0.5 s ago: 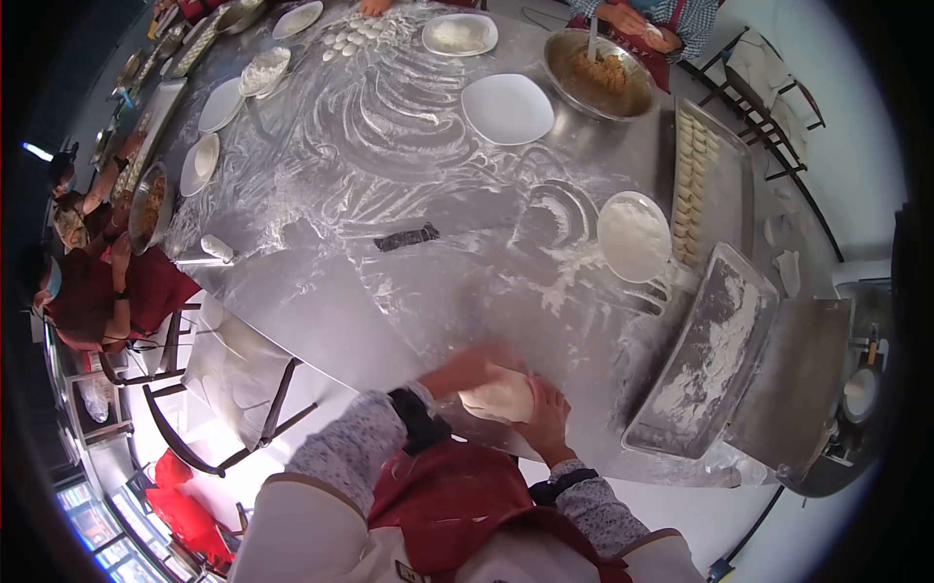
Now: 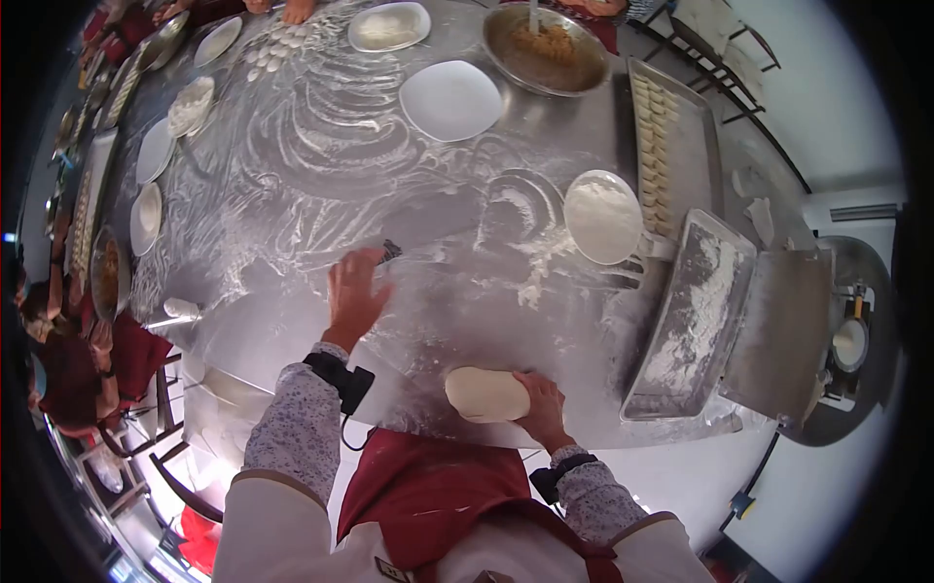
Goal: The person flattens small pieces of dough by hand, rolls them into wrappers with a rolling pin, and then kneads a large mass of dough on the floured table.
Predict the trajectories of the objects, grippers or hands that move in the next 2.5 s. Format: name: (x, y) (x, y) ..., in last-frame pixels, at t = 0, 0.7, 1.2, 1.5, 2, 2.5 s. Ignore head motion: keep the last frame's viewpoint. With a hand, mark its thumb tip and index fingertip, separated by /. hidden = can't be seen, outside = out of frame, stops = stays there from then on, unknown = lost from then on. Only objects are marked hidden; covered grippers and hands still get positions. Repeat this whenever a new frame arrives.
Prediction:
large mass of white dough: (487, 395) (499, 397) (509, 406) (529, 339) (527, 321) (516, 359)
left hand: (382, 284)/(380, 251) (515, 334)/(527, 322) (490, 414)/(510, 375) (500, 371)/(525, 336) (533, 318)/(529, 290) (503, 379)/(521, 341)
right hand: (508, 415)/(517, 375) (512, 411)/(521, 377) (520, 419)/(520, 383) (547, 378)/(568, 325) (530, 317)/(538, 295) (516, 376)/(530, 336)

